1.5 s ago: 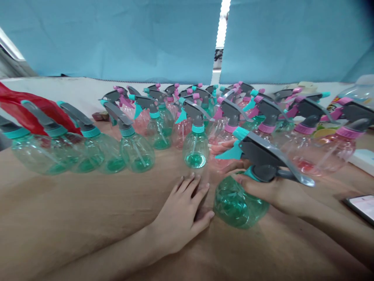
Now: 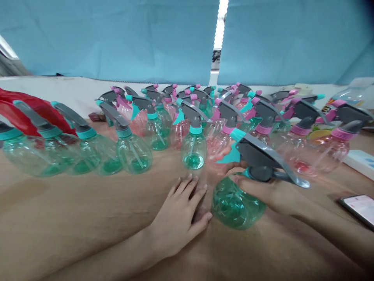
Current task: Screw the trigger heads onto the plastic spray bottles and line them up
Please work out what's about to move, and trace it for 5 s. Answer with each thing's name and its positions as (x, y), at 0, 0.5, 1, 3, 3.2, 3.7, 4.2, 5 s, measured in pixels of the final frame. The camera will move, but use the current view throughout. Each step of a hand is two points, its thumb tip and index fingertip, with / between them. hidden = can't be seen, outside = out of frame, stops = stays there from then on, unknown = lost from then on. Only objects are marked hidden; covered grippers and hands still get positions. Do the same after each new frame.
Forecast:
green spray bottle with grey and teal trigger: (245, 186) (246, 186) (246, 185) hidden (243, 185) (239, 184) (194, 187) (164, 154)
left hand: (211, 216)/(208, 187) (211, 215)/(209, 187) (211, 215)/(208, 187) (209, 212)/(207, 187) (208, 211)/(207, 186) (208, 212)/(209, 190) (196, 226)/(183, 187) (155, 186)/(144, 163)
right hand: (231, 176)/(231, 181) (227, 171)/(224, 173) (228, 171)/(226, 170) unknown

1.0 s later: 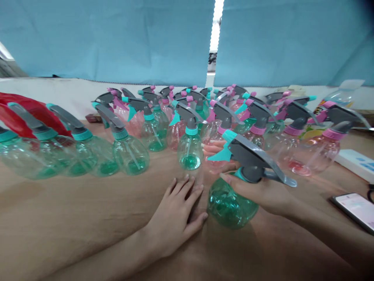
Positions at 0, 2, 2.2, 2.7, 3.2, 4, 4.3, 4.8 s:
green spray bottle with grey and teal trigger: (240, 186) hidden (237, 185) (233, 184) (189, 188) (160, 156) (162, 149) (159, 148)
left hand: (207, 215)/(204, 187) (205, 213)/(204, 188) (204, 212)/(203, 187) (204, 213)/(205, 190) (191, 227)/(179, 188) (151, 187)/(140, 164) (144, 192)/(142, 173) (145, 195)/(148, 178)

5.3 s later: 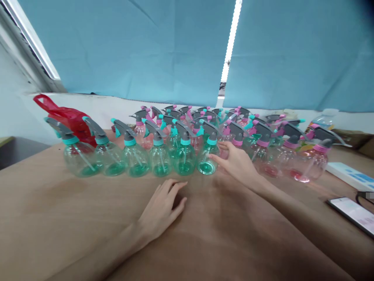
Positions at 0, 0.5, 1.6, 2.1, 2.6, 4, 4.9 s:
green spray bottle with grey and teal trigger: (209, 150) (213, 153) (284, 188) (287, 174) (279, 168) stops
left hand: (182, 198)/(187, 186) (192, 201)/(194, 187) (280, 224)/(258, 176) (241, 217)/(233, 185) (241, 218)/(234, 188) unknown
right hand: (211, 154)/(219, 143) (205, 155)/(215, 150) (257, 170)/(260, 165) (259, 159)/(254, 156) (261, 158)/(252, 161) (255, 161)/(249, 154) (256, 163)/(253, 164)

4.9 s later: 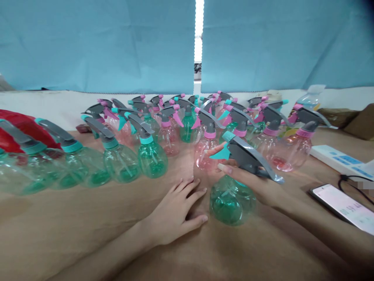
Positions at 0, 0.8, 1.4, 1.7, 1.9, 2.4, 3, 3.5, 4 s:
green spray bottle with grey and teal trigger: (236, 184) (237, 186) (232, 178) (232, 178) (233, 177) (232, 177) (232, 178) (234, 179) hidden
right hand: (219, 167)/(217, 168) (220, 165)/(224, 168) (215, 160)/(212, 155) (215, 160)/(215, 157) (215, 161)/(220, 162) (216, 161)/(215, 157) (217, 163)/(220, 159) (220, 161)/(224, 168) unknown

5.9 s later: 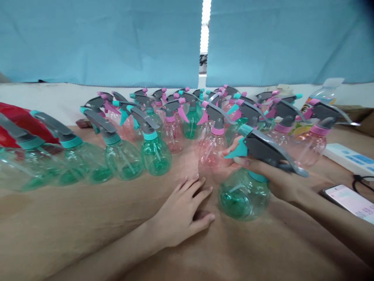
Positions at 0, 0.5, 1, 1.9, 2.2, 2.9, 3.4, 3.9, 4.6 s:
green spray bottle with grey and teal trigger: (248, 180) (247, 178) (247, 178) (248, 178) (249, 179) (252, 181) (247, 180) (198, 163) (183, 144)
left hand: (215, 219)/(213, 190) (214, 219)/(212, 190) (214, 218)/(212, 190) (213, 219)/(212, 190) (212, 217)/(213, 189) (214, 217)/(212, 188) (205, 220)/(205, 194) (175, 210)/(178, 197) (173, 210)/(175, 198)

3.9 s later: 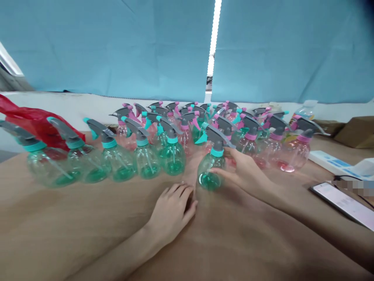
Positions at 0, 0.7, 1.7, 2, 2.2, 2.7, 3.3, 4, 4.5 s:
green spray bottle with grey and teal trigger: (213, 161) (198, 146) (201, 144) stops
pink spray bottle with grey and pink trigger: (223, 136) (223, 136) (222, 143) (229, 152) (239, 171) (259, 185) (265, 177) (263, 174) (263, 172)
left hand: (193, 201)/(195, 191) (193, 200)/(192, 192) (198, 197)/(199, 191) (211, 194)/(209, 180) (233, 201)/(219, 169) (263, 220)/(242, 174) (249, 213)/(237, 176) (233, 209)/(229, 184) (235, 209)/(230, 186)
right hand: (212, 171)/(218, 152) (196, 152)/(203, 137) (220, 148)/(225, 139) (226, 158)/(232, 150) (240, 179)/(242, 166) (251, 173)/(244, 156) (253, 161)/(249, 156) (252, 156)/(249, 160) (249, 156)/(248, 157)

